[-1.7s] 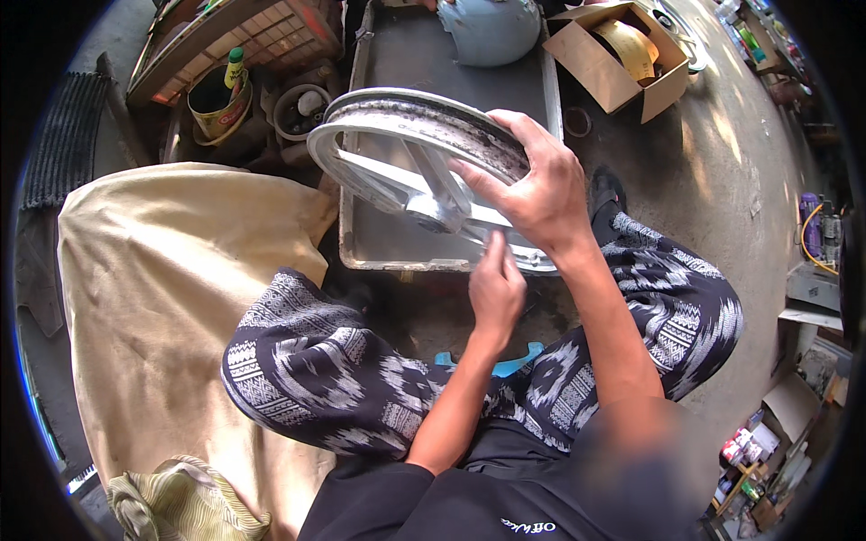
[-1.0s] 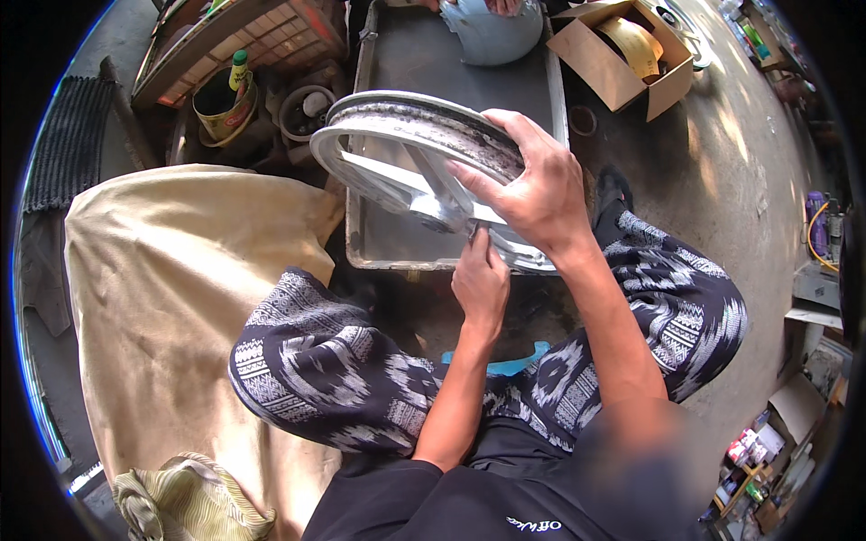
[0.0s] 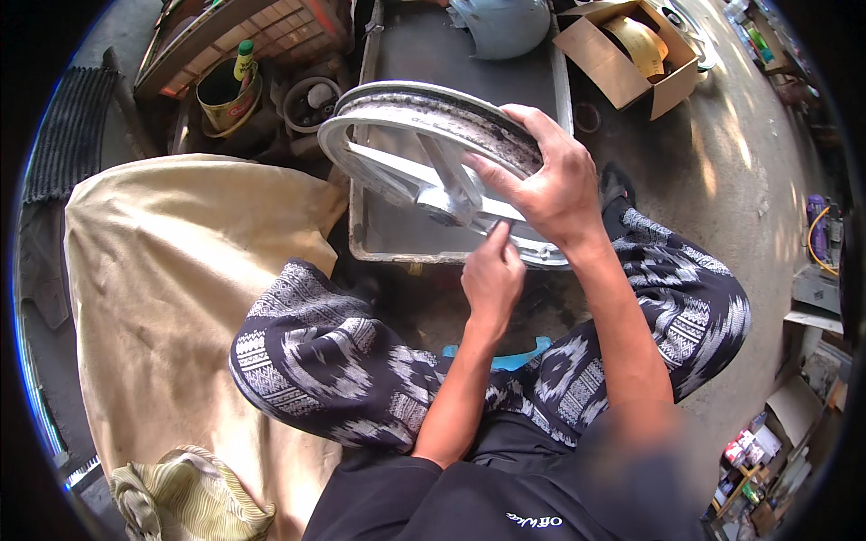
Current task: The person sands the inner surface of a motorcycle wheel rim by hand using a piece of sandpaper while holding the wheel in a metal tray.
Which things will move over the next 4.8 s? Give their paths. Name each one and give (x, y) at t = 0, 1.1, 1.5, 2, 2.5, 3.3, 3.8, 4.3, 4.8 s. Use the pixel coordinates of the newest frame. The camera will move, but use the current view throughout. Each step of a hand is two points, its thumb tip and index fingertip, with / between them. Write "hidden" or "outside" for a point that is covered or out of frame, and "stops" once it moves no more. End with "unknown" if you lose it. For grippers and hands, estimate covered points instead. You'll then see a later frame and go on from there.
small piece of sandpaper: (497, 226) (492, 228) (478, 223) (484, 225) (481, 222) (510, 228) (511, 227) (520, 230) (428, 243)
left hand: (500, 242)/(496, 222) (503, 244)/(499, 222) (493, 241)/(490, 219) (498, 244)/(492, 223) (497, 240)/(490, 215) (525, 247)/(519, 220) (526, 238)/(520, 219) (535, 243)/(533, 221) (429, 241)/(403, 233)

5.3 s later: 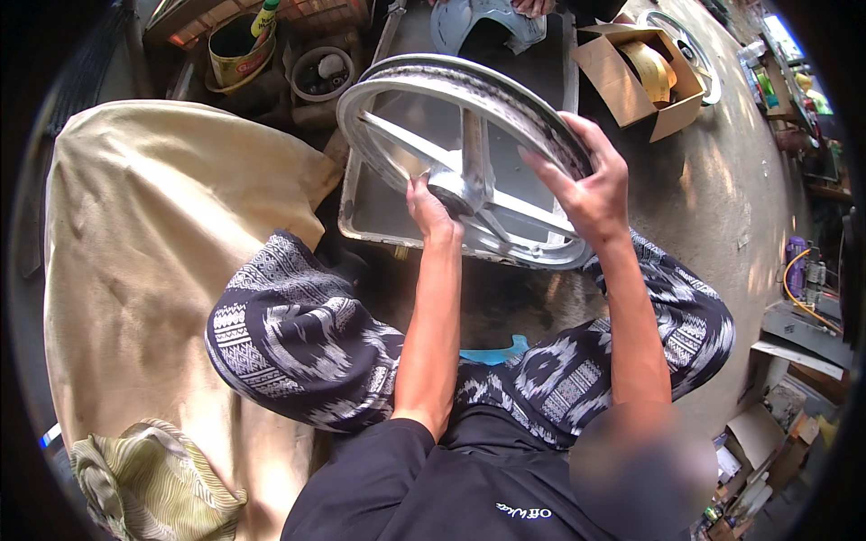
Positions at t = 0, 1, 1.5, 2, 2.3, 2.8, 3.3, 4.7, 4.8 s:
silver motorcycle wheel rim: (471, 165) (464, 160) (455, 154) (475, 164) (482, 162) (442, 169) (447, 166) (467, 158) (466, 158)
small piece of sandpaper: (421, 183) (409, 168) (393, 144) (432, 170) (448, 160) (373, 175) (385, 177) (500, 239) (499, 237)
left hand: (418, 173)/(425, 163) (430, 164)/(392, 151) (419, 141)/(374, 120) (460, 164)/(404, 139) (476, 156)/(421, 127) (402, 164)/(351, 152) (412, 165)/(369, 151) (508, 248)/(498, 235) (506, 245)/(496, 232)
right hand: (528, 163)/(550, 119) (547, 148)/(572, 128) (558, 201)/(573, 190) (581, 204)/(594, 198) (582, 209)/(589, 204) (521, 190)/(555, 157) (508, 173)/(524, 110) (489, 137)/(498, 94) (487, 138)/(496, 94)

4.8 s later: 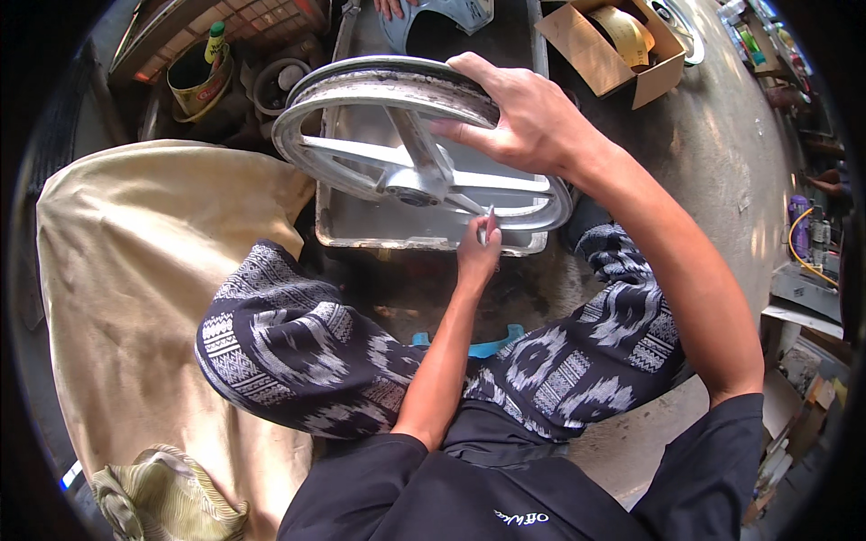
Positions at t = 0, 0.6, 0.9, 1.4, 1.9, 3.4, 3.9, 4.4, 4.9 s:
small piece of sandpaper: (489, 222) (492, 216) (509, 219) (517, 226) (487, 221) (490, 220) (495, 217) (502, 219) (511, 218)
left hand: (497, 230)/(486, 217) (507, 237)/(496, 214) (515, 246)/(508, 214) (521, 251)/(510, 220) (501, 232)/(485, 212) (503, 242)/(502, 215) (508, 243)/(506, 213) (517, 242)/(516, 209) (526, 243)/(524, 213)
right hand: (440, 132)/(448, 80) (432, 132)/(440, 76) (436, 134)/(444, 77) (437, 128)/(446, 75) (421, 125)/(433, 70) (435, 132)/(444, 77) (427, 137)/(436, 80) stops

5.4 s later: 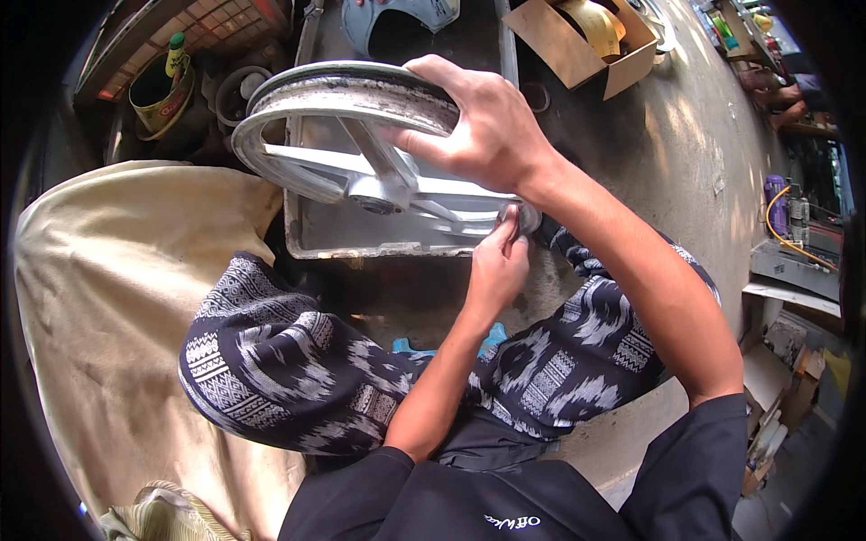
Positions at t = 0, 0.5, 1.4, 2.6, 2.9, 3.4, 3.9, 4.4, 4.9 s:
small piece of sandpaper: (509, 214) (490, 215) (491, 220) (491, 215) (489, 218) (496, 216) (476, 216) (471, 214) (499, 212)
left hand: (515, 241)/(512, 211) (497, 243)/(491, 206) (492, 244)/(485, 210) (494, 242)/(488, 206) (486, 244)/(482, 206) (495, 240)/(490, 207) (488, 243)/(486, 215) (486, 238)/(484, 205) (495, 238)/(494, 206)
right hand: (399, 139)/(405, 80) (393, 144)/(400, 81) (394, 141)/(404, 84) (387, 156)/(390, 87) (387, 155)/(393, 88) (391, 152)/(398, 88) (392, 158)/(395, 92) (389, 158)/(391, 92) (382, 159)/(385, 90)

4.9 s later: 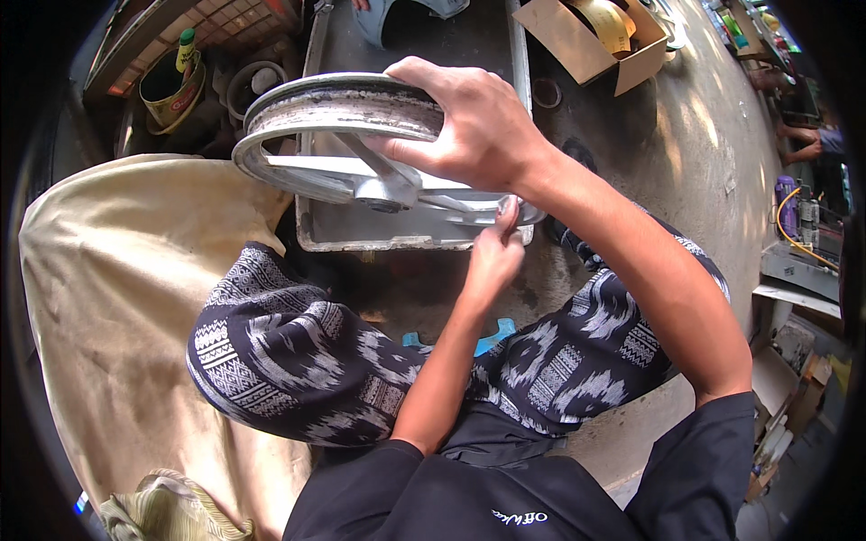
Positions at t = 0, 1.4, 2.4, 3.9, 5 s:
silver motorcycle wheel rim: (388, 166) (394, 169) (395, 167) (378, 165) (372, 174)
small piece of sandpaper: (507, 207) (501, 210) (519, 212) (491, 207) (484, 209)

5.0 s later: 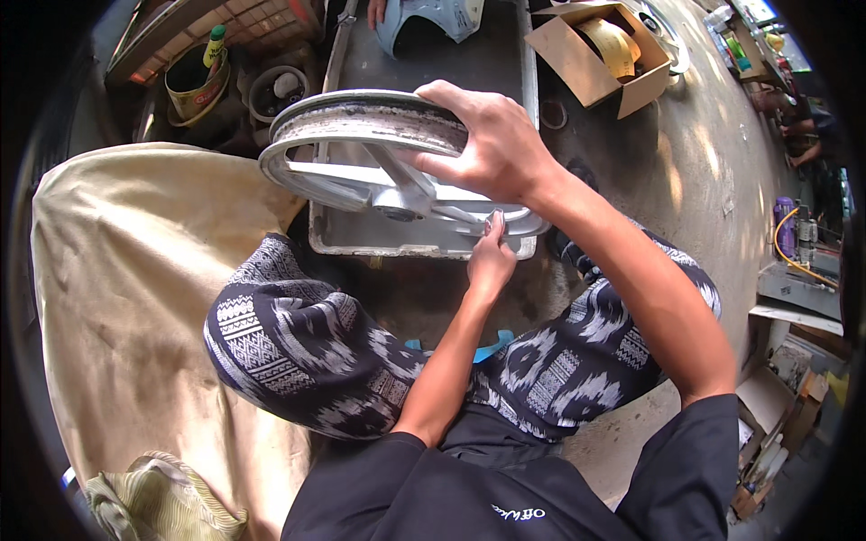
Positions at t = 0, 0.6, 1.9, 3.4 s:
silver motorcycle wheel rim: (405, 176) (429, 164) (410, 163) (417, 167)
small piece of sandpaper: (495, 222) (534, 221) (486, 225) (505, 226)
left hand: (504, 238)/(503, 212) (532, 243)/(530, 210) (495, 242)/(494, 215) (516, 247)/(509, 217)
right hand: (416, 160)/(419, 99) (440, 144)/(447, 90) (438, 137)/(441, 86) (432, 146)/(441, 92)

